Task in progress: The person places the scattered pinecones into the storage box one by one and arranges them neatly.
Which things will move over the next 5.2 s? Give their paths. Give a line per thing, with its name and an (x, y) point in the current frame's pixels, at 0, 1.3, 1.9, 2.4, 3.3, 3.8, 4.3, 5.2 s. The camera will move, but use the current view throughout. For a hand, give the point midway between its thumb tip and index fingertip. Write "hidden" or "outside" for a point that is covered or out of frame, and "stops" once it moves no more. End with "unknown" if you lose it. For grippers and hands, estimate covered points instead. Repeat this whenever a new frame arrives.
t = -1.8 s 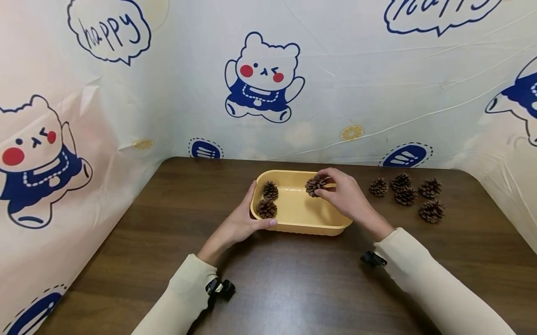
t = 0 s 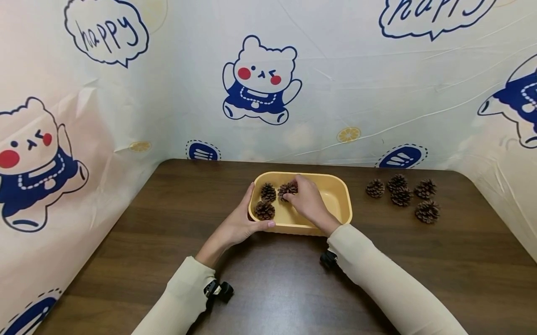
right hand: (279, 191) (278, 190) (279, 190) (279, 190) (280, 190) (286, 188) (293, 184) (315, 174)

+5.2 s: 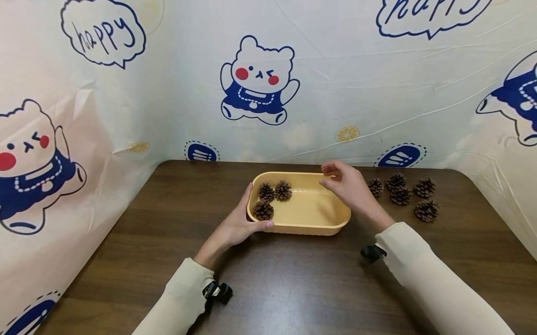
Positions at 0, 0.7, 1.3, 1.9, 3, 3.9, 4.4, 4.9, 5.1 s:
right hand: (314, 174) (334, 170) (353, 170) (361, 174) (365, 180) (364, 181) (365, 180) (364, 177) (363, 174)

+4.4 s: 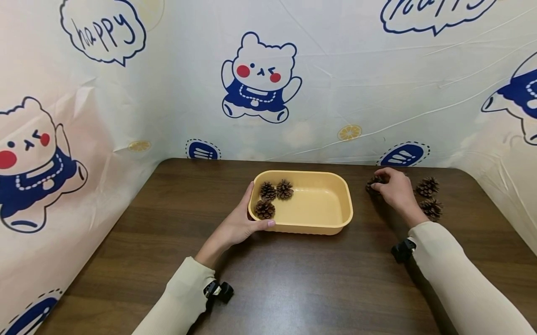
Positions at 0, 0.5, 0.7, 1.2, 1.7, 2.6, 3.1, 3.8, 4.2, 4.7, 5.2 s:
brown pinecone: (374, 185) (374, 181) (374, 178) (369, 173) (359, 169) (335, 174) (319, 181) (300, 189) (291, 193) (286, 195) (284, 197)
right hand: (368, 179) (366, 176) (366, 173) (360, 169) (351, 165) (327, 170) (312, 178) (290, 187) (282, 190) (277, 193) (274, 195)

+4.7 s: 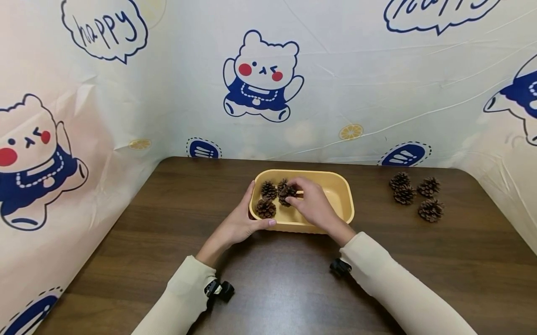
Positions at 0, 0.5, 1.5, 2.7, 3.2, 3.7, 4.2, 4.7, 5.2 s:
brown pinecone: (287, 195) (285, 197) (286, 202) (285, 205) stops
right hand: (278, 192) (276, 194) (274, 200) stops

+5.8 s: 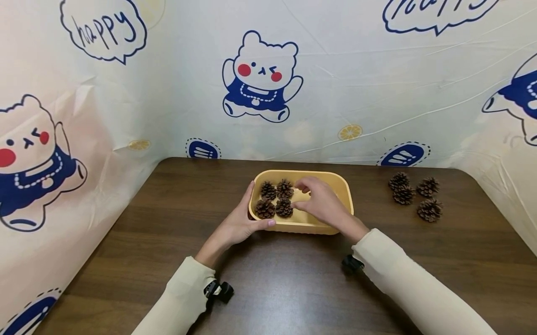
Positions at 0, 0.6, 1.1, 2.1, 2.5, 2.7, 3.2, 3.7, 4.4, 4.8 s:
right hand: (285, 197) (312, 188) (341, 183) (401, 188) (416, 191) (418, 193) (421, 198) (421, 202) (422, 202) (422, 198)

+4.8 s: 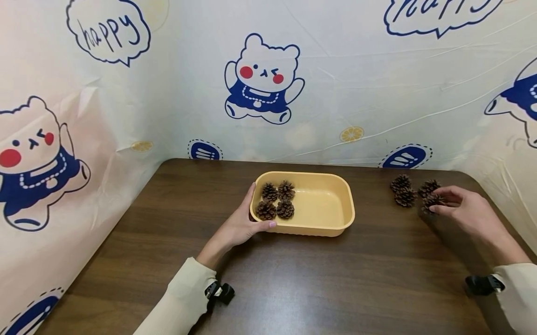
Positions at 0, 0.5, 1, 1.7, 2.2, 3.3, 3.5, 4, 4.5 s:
brown pinecone: (431, 205) (427, 195) (414, 187) (386, 178) (367, 175) (328, 179) (322, 182) (313, 186) (308, 187)
right hand: (424, 200) (419, 192) (405, 182) (377, 175) (358, 172) (320, 175) (313, 178) (303, 183) (298, 184)

